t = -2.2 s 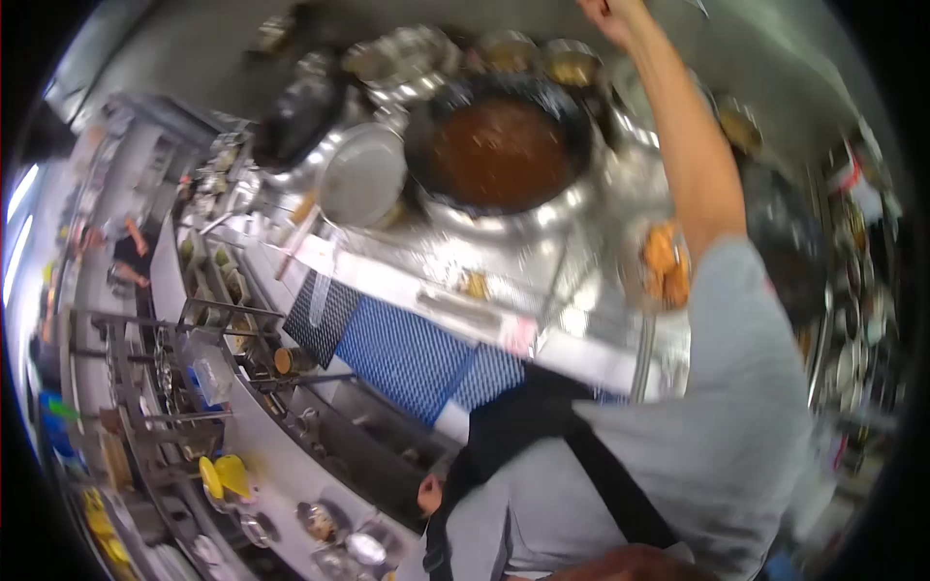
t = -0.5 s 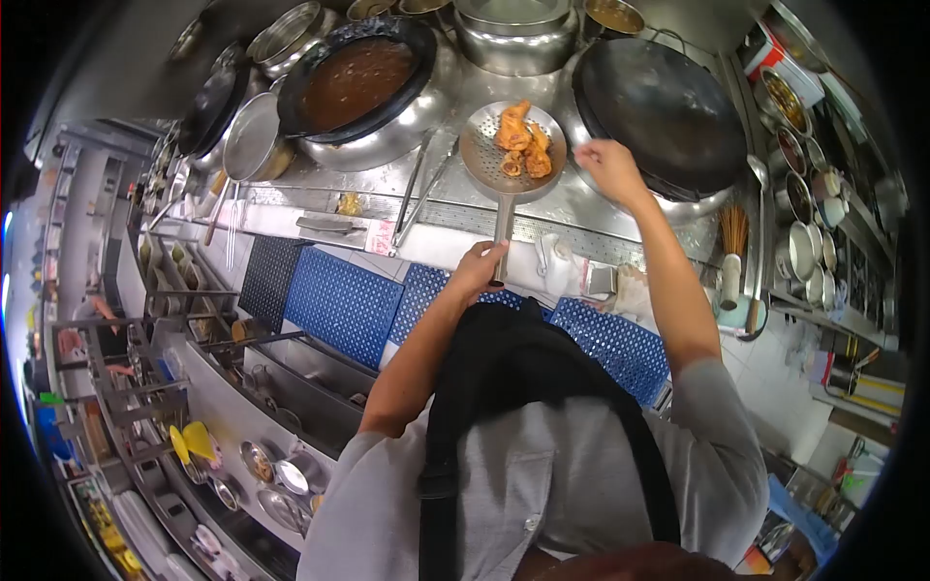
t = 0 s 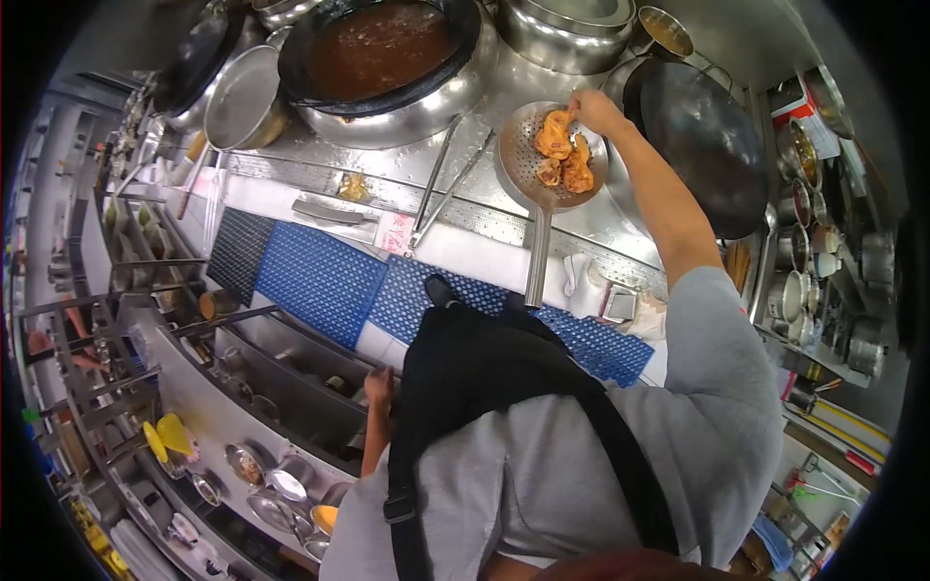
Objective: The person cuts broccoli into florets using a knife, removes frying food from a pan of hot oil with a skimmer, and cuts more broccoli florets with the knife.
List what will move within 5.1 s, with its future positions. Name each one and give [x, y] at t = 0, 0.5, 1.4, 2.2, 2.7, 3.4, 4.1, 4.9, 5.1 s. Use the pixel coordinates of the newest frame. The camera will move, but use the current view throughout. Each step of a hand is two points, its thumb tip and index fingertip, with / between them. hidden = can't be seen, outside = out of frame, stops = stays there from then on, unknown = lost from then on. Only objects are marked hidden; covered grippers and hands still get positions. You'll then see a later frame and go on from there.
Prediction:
golden fried chicken piece: [554, 135] [535, 98] [398, 58] [398, 58] [398, 58] [398, 58] hidden hidden hidden
golden fried chicken piece: [577, 168] [577, 168] [576, 170] [444, 29] [407, 25] [407, 25] hidden hidden hidden
left hand: [395, 372]/[390, 373] [375, 339]/[377, 340] [420, 400]/[420, 402] [395, 394]/[402, 396] [408, 376]/[410, 375] [479, 401]/[468, 395] [497, 511]/[485, 500] outside outside
right hand: [576, 114]/[573, 106] [532, 79]/[527, 70] [569, 141]/[576, 135] [462, 7]/[475, 3] [567, 72]/[571, 66] [538, 352]/[541, 326] [581, 322]/[587, 318] [475, 564]/[468, 565] [487, 563]/[483, 563]

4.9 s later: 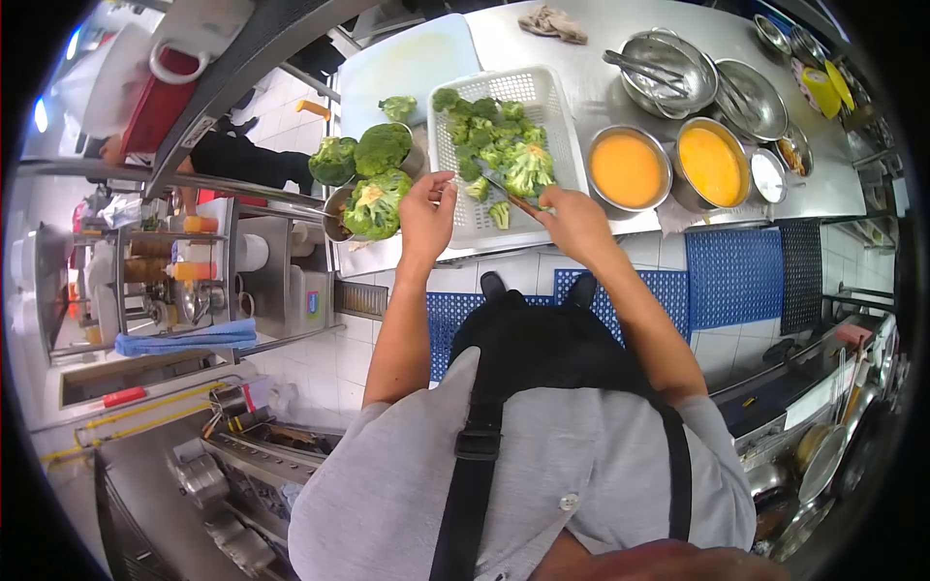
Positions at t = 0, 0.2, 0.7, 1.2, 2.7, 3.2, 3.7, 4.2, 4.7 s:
small kitchen knife: [517, 200] [494, 191] [560, 168] [565, 160] [533, 169] [527, 178] [523, 171] [544, 130] [533, 139]
partly cut broccoli head with stalk: [529, 170] [529, 170] [528, 166] [514, 139] [522, 163] [519, 164] [520, 159] [518, 155] [505, 160]
left hand: [455, 190]/[453, 180] [436, 201]/[436, 192] [518, 193]/[500, 172] [527, 166]/[501, 140] [506, 166]/[490, 147] [509, 176]/[490, 158] [512, 176]/[495, 159] [511, 167]/[489, 147] [505, 176]/[482, 139]
right hand: [547, 216]/[552, 204] [514, 202]/[516, 193] [566, 207]/[559, 180] [572, 180]/[566, 168] [544, 181]/[542, 178] [541, 189]/[541, 186] [535, 186]/[535, 188] [534, 158]/[544, 135] [510, 148]/[535, 165]

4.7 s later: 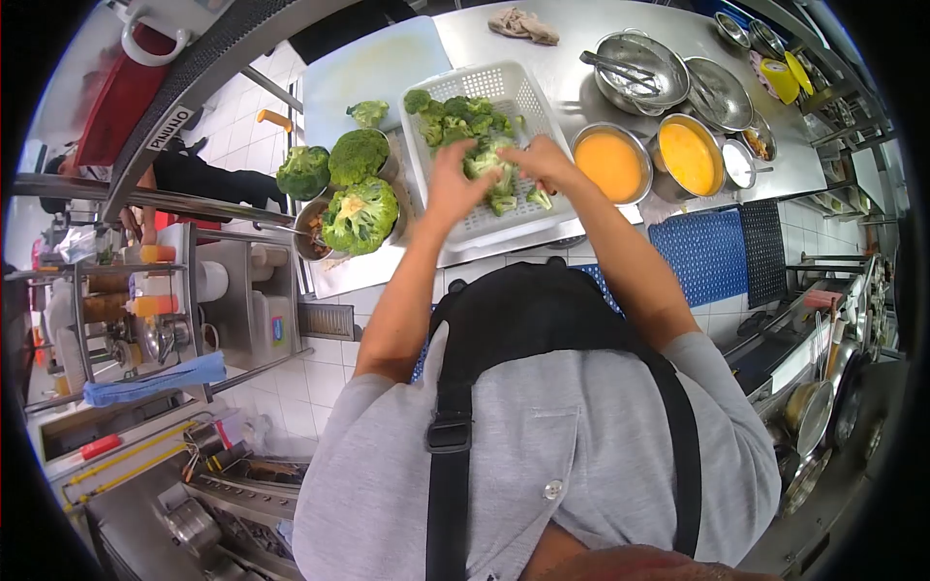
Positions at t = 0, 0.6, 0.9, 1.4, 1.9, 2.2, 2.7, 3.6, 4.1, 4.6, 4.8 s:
small kitchen knife: [522, 139] [501, 159] [503, 160] [491, 161] [492, 126] [501, 138] [494, 158] [512, 125] [505, 119] [497, 134] [490, 159]
partly cut broccoli head with stalk: [490, 163] [480, 149] [484, 147] [488, 151] [478, 151] [472, 142] [474, 149] [476, 151] [475, 147] stops
left hand: [496, 178]/[470, 141] [477, 160]/[458, 145] [481, 158]/[462, 147] [483, 167]/[464, 154] [486, 165]/[467, 143] [474, 158]/[452, 142] [465, 155]/[449, 148] [455, 143]/[457, 148] [485, 167]/[443, 135] [456, 146]/[439, 142] [457, 145]/[441, 142]
right hand: [500, 149]/[523, 166] [519, 169]/[516, 186] [518, 171]/[521, 186] [500, 174]/[510, 176] [487, 146]/[497, 152] [512, 155]/[513, 167] [507, 173]/[512, 182] [499, 155]/[509, 147] [493, 146]/[508, 152] [513, 152]/[504, 138] [509, 177]/[500, 166]

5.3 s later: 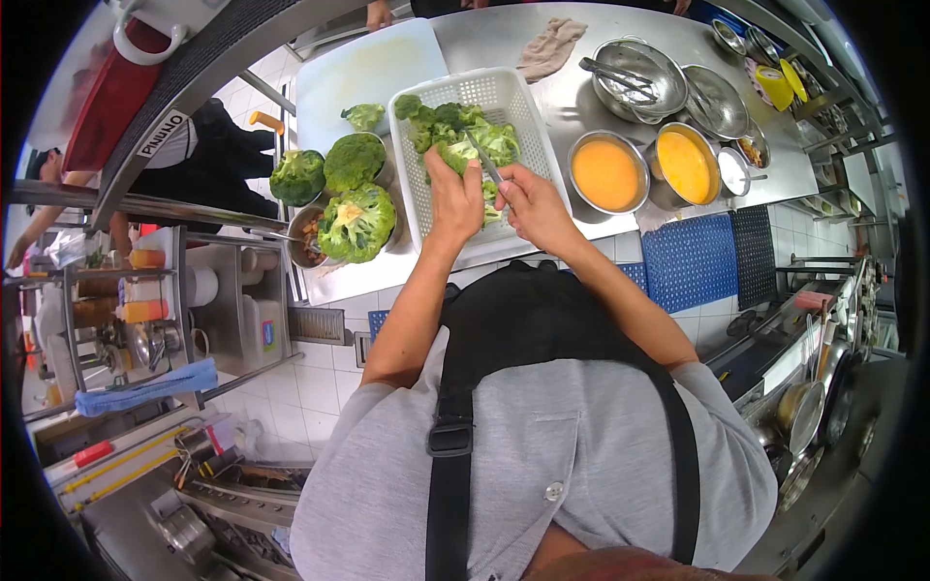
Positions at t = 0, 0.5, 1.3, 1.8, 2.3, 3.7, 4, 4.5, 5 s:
small kitchen knife: [490, 166] [497, 166] [527, 130] [543, 136] [514, 151] [519, 135] [491, 125] [437, 110] [285, 111]
partly cut broccoli head with stalk: [477, 153] [480, 157] [500, 165] [503, 160] [482, 151] [496, 145] [489, 147] [451, 140] [307, 125]
broccoli floret cluster: hidden hidden hidden hidden hidden [453, 169] [439, 184] [372, 275] [295, 319]
left hand: [474, 162]/[445, 144] [482, 179]/[455, 142] [458, 148]/[456, 140] [453, 143]/[442, 144] [448, 154]/[447, 154] [434, 163]/[459, 139] [414, 180]/[442, 153] [361, 269]/[376, 247] [287, 320]/[293, 298]
right hand: [503, 185]/[494, 184] [512, 180]/[509, 181] [504, 174]/[511, 143] [516, 170]/[517, 147] [526, 167]/[520, 143] [511, 154]/[518, 135] [494, 159]/[500, 127] [435, 161]/[443, 127] [285, 143]/[296, 125]

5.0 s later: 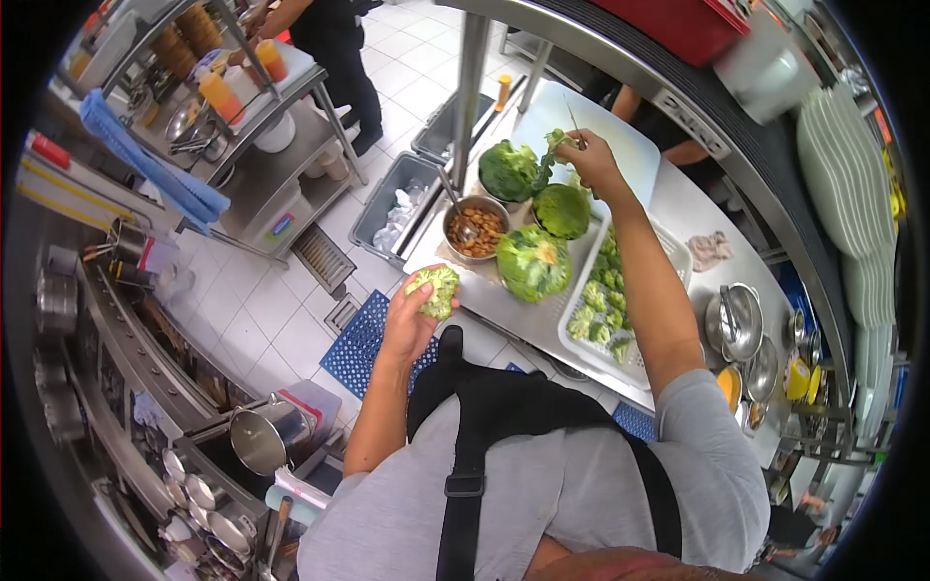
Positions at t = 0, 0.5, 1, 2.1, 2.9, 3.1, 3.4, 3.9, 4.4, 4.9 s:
small kitchen knife: [575, 128] [558, 117] [550, 110] [667, 333] [657, 341] [651, 339] [651, 332] [658, 340] [662, 341] [685, 341]
partly cut broccoli head with stalk: [557, 145] [456, 103] hidden hidden hidden hidden hidden hidden hidden hidden
broccoli floret cluster: [434, 290] [393, 302] [390, 297] [662, 305] [661, 317] [659, 317] [655, 323] [658, 334] [639, 326] [644, 310]
small broccoli stalk scrap: [580, 183] [580, 183] [557, 134] hidden hidden hidden hidden hidden hidden hidden
left hand: [432, 286]/[445, 270] [388, 293]/[398, 282] [386, 291]/[395, 279] [652, 291]/[661, 294] [655, 307]/[662, 309] [652, 309]/[658, 308] [649, 317]/[655, 313] [659, 340]/[660, 328] [645, 312]/[652, 305] [643, 298]/[645, 295]
right hand: [554, 149]/[563, 143] [553, 142]/[557, 120] [544, 149]/[552, 131] [671, 351]/[657, 339] [661, 362]/[656, 345] [657, 358]/[668, 335] [654, 349]/[672, 326] [666, 359]/[662, 334] [670, 354]/[662, 332] [684, 358]/[674, 345]

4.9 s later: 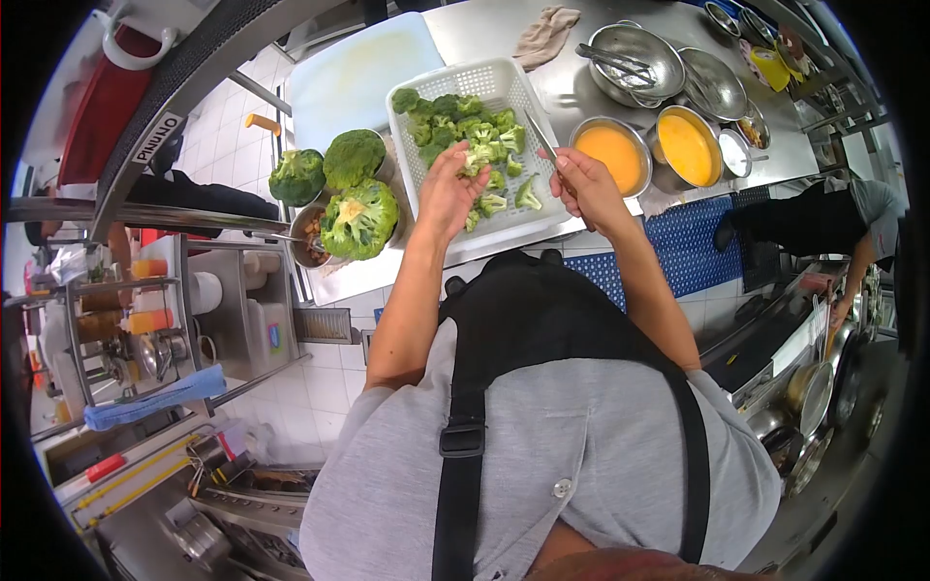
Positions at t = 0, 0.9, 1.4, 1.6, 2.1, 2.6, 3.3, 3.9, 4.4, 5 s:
small kitchen knife: [545, 142] [563, 149] [575, 151] [575, 154] [557, 164] [446, 223] [502, 128] [496, 185] [492, 184] [487, 185]
large broccoli head with pale stem: [359, 219] [359, 219] [359, 219] [359, 219] [359, 219] [360, 220] [363, 201] [483, 175] stops
left hand: [458, 153]/[469, 144] [486, 128]/[466, 114] [505, 139]/[497, 127] [469, 128]/[474, 132] [382, 181]/[380, 173] [351, 241]/[324, 229] [342, 233]/[319, 217] [480, 194]/[455, 167] [482, 192]/[455, 171] [482, 192]/[456, 177]
right hand: [561, 159]/[541, 156] [575, 165]/[556, 159] [588, 171]/[569, 163] [586, 173]/[568, 167] [563, 178]/[549, 172] [433, 230]/[420, 217] [505, 153]/[501, 138] [514, 201]/[510, 198] [503, 195]/[503, 195] [493, 190]/[495, 189]

